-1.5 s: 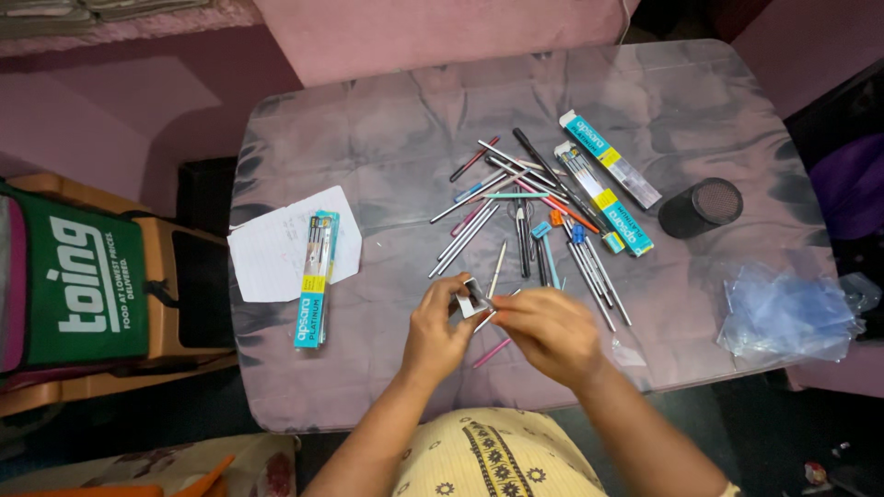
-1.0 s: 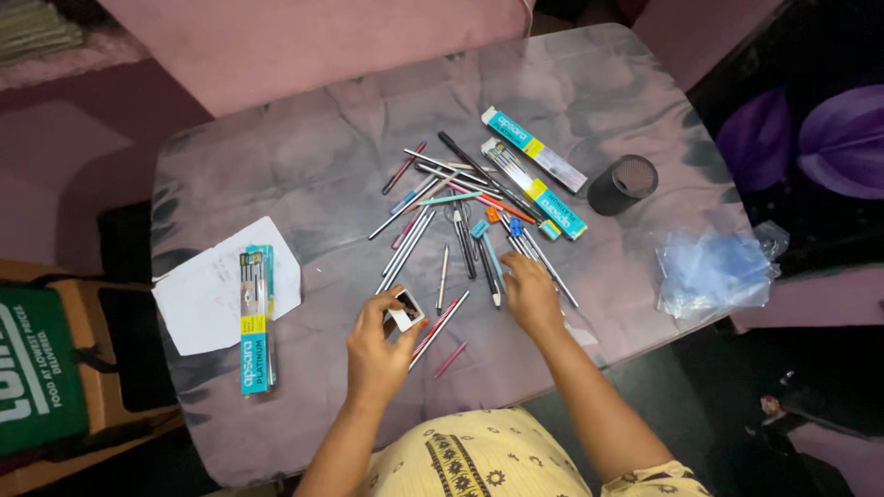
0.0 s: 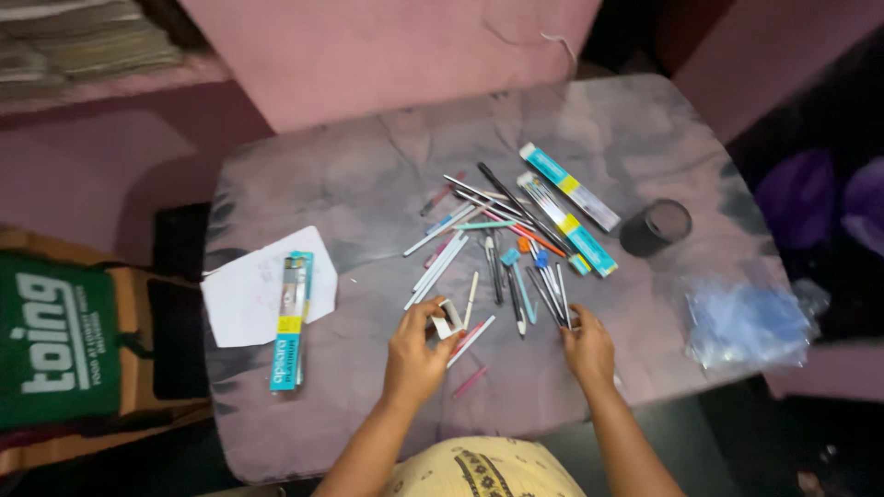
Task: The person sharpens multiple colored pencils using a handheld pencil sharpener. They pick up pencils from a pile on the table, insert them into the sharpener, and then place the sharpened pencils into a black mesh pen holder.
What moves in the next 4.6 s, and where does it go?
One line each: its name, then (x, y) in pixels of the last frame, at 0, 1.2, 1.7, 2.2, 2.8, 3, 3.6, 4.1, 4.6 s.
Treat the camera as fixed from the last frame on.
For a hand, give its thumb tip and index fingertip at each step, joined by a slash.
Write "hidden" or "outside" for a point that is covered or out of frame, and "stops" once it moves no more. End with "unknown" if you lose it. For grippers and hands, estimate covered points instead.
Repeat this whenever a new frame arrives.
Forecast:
teal Apsara pencil box: (445, 320) (425, 338) (416, 344) (400, 337) (414, 342) (419, 341) (423, 341) (441, 323) (498, 309)
silver and black striped pencil: (564, 297) (428, 343) (364, 345) hidden hidden hidden hidden hidden hidden
dark grey striped pencil: hidden (542, 291) (542, 291) (542, 291) (542, 291) (542, 291) (542, 291) (542, 291) (562, 288)
left hand: (460, 331)/(439, 312) (440, 348)/(421, 327) (430, 359)/(416, 335) (419, 352)/(397, 327) (429, 358)/(412, 328) (433, 355)/(418, 329) (436, 355)/(417, 327) (460, 355)/(435, 339) (517, 330)/(494, 313)
right hand: (562, 330)/(571, 306) (444, 340)/(482, 304) (423, 360)/(411, 369) (440, 351)/(417, 333) (438, 360)/(415, 334) (441, 360)/(423, 331) (462, 368)/(442, 337) (566, 325)/(563, 304) (576, 310)/(575, 300)

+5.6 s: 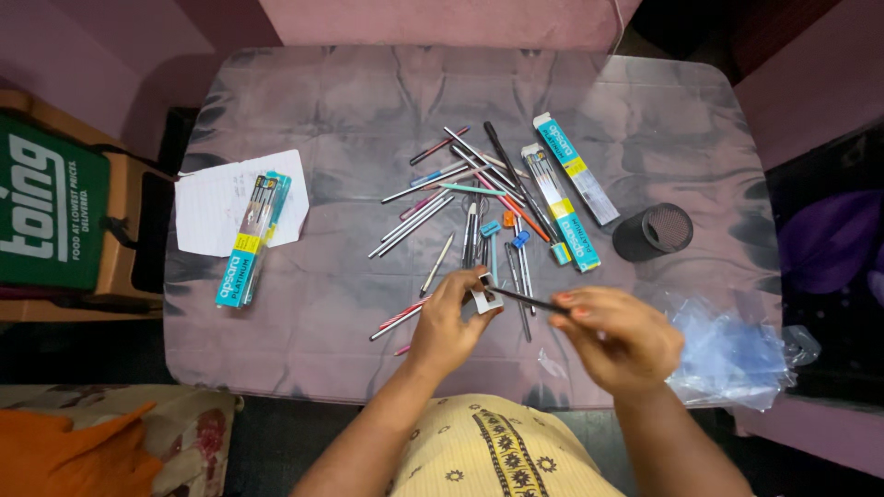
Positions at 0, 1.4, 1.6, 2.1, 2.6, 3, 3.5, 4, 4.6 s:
small teal and yellow eraser: (561, 254) (551, 253) (538, 246) (488, 290) (489, 292) (484, 288) (479, 285) hidden hidden
left hand: (499, 308)/(478, 284) (483, 312)/(463, 289) (490, 314)/(468, 292) (490, 305)/(473, 279) (489, 306)/(475, 271) (478, 306)/(474, 271) (487, 302)/(470, 266) (497, 299)/(485, 272) (491, 304)/(485, 276)
right hand: (554, 315)/(583, 310) (545, 262)/(551, 257) (542, 256)/(551, 238) (501, 296)/(503, 282) (496, 305)/(503, 294) (481, 316)/(484, 281) (503, 309)/(500, 276) (503, 305)/(501, 278) (507, 297)/(498, 281)

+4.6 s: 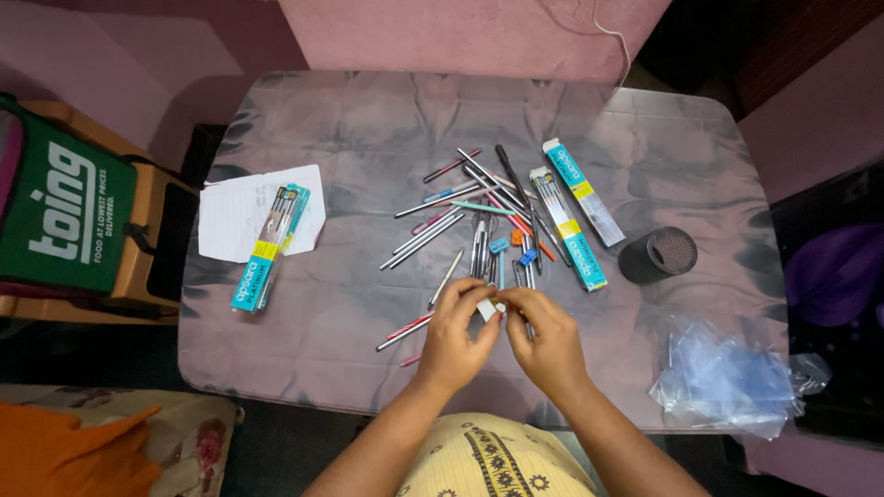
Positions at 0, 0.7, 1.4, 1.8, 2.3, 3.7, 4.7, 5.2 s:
teal Apsara pencil box: (489, 306) (494, 309) (495, 304) (496, 306) (500, 308) (404, 292) (275, 251) (272, 255)
left hand: (496, 317)/(491, 289) (499, 326)/(497, 284) (501, 322)/(495, 283) (502, 322)/(498, 284) (504, 324)/(501, 285) (340, 282)/(313, 236) (214, 210)/(209, 193) outside
right hand: (512, 310)/(503, 295) (498, 330)/(503, 303) (508, 319)/(509, 301) (508, 317)/(509, 301) (510, 314)/(514, 298) (379, 344)/(387, 296) (348, 320)/(354, 301) (325, 328)/(332, 307)

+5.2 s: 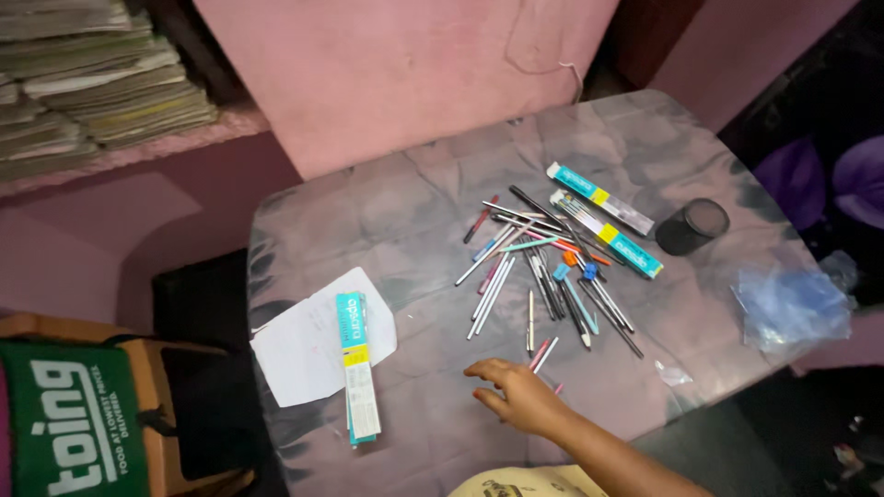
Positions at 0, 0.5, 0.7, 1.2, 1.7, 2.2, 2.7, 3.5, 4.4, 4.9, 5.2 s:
teal Apsara pencil box: (601, 197) (601, 197) (601, 197) (601, 197) (601, 192) (615, 176) (547, 296) (500, 376) (531, 371) (536, 360) (509, 344)
left hand: outside/(429, 468) outside/(527, 472) (604, 432)/(599, 389) (628, 303)/(614, 284) (617, 277)/(601, 265) (642, 274)/(624, 260) (570, 288)/(533, 272) (547, 378)/(525, 344) (545, 392)/(526, 350) (553, 370)/(531, 335) (536, 348)/(508, 328)
right hand: (477, 395)/(468, 373) (515, 388)/(505, 368) (548, 362)/(538, 342) (619, 246)/(624, 217) (621, 223)/(620, 205) (635, 211)/(637, 200) (615, 333)/(594, 302) (539, 347)/(532, 332) (575, 367)/(553, 359) (557, 381)/(542, 352) (558, 362)/(544, 335)

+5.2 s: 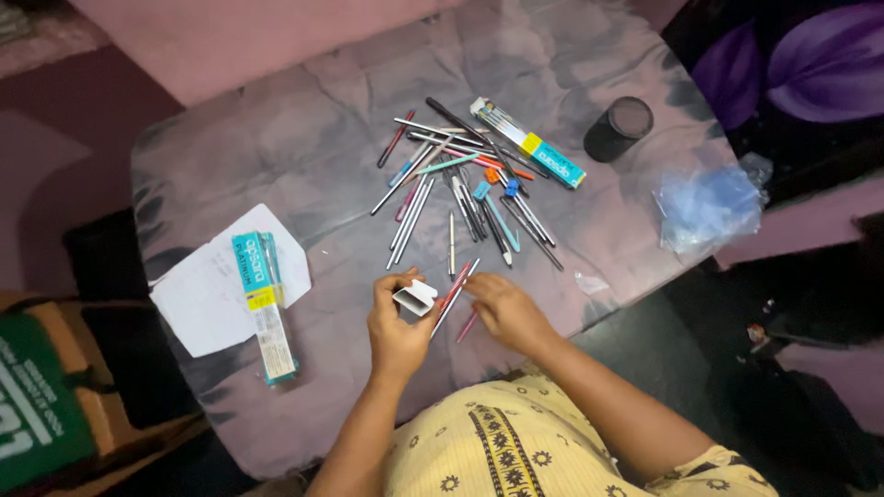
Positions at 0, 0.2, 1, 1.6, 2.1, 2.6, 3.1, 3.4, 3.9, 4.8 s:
teal Apsara pencil box: (414, 297) (418, 290) (434, 287) (443, 276) (444, 275) (445, 269) (458, 264) (460, 261) (445, 265) (432, 267)
silver striped pencil: (456, 297) (456, 297) (479, 259) (508, 205) (457, 270) hidden hidden hidden hidden hidden
grey and black striped pencil: (535, 236) (535, 236) (535, 236) (535, 236) (535, 236) (529, 230) (560, 222) (571, 199) (513, 257) hidden
red striped pencil: (452, 291) (452, 291) (478, 239) (466, 233) stops
short pink pencil: (467, 326) (472, 306) (491, 238) stops
left hand: (441, 300)/(410, 281) (440, 294)/(409, 275) (450, 286)/(421, 272) (460, 279)/(438, 266) (458, 281)/(440, 260) (459, 277)/(441, 261) (471, 273)/(453, 253) (473, 271)/(456, 252) (464, 269)/(439, 251) (452, 271)/(429, 257)
right hand: (475, 309)/(461, 283) (469, 341)/(442, 322) (486, 277)/(472, 263) (506, 211)/(517, 186) (465, 283)/(463, 268) (543, 241)/(545, 223) (562, 226)/(564, 211) (616, 194)/(644, 176) (549, 268)/(586, 252) (546, 268)/(548, 253)

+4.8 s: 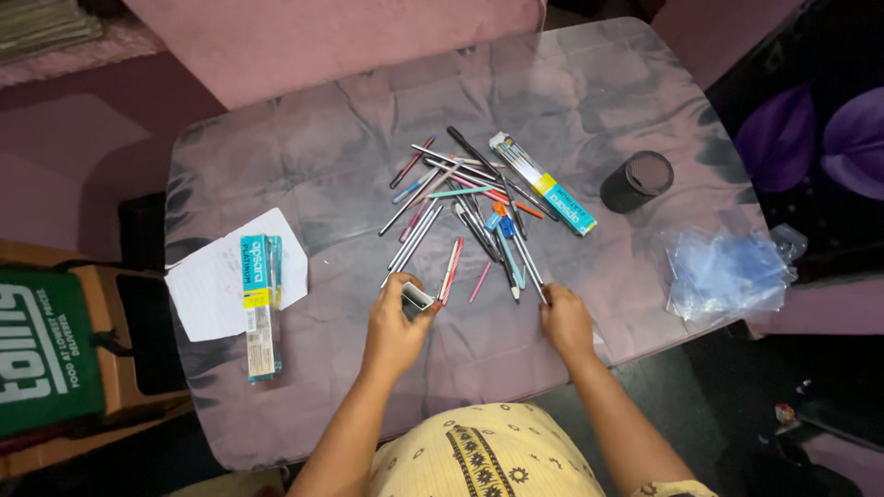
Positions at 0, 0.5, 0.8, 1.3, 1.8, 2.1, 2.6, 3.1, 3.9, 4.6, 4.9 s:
teal Apsara pencil box: (416, 300) (428, 296) (440, 297) (433, 295) (438, 296) (439, 297) (443, 302) (431, 305) (462, 316) (506, 290) (501, 297)
silver and black striped pencil: (532, 271) (583, 244) (493, 288) hidden hidden hidden hidden hidden hidden hidden hidden
silver and black striped pencil: (532, 258) (532, 258) (532, 258) (532, 258) (526, 247) (596, 244) (472, 305) hidden hidden hidden hidden
silver and grey striped pencil: hidden (523, 198) (523, 198) (523, 198) (523, 198) (523, 198) (523, 198) (523, 198) (532, 194) (652, 236) (584, 306)
left hand: (437, 304)/(416, 289) (446, 305)/(428, 285) (455, 303)/(437, 282) (449, 303)/(431, 283) (453, 305)/(437, 284) (454, 306)/(438, 286) (456, 308)/(440, 288) (443, 316)/(428, 294) (472, 317)/(455, 298) (524, 297)/(510, 271) (516, 308)/(504, 278)
right hand: (542, 306)/(545, 291) (578, 254)/(597, 240) (538, 291)/(563, 283) (475, 278)/(477, 257) (540, 274)/(542, 266) (582, 234)/(593, 224) (513, 297)/(536, 290) (463, 299)/(463, 290) (555, 216)/(554, 208) (710, 224)/(760, 203) (602, 316)/(635, 296)

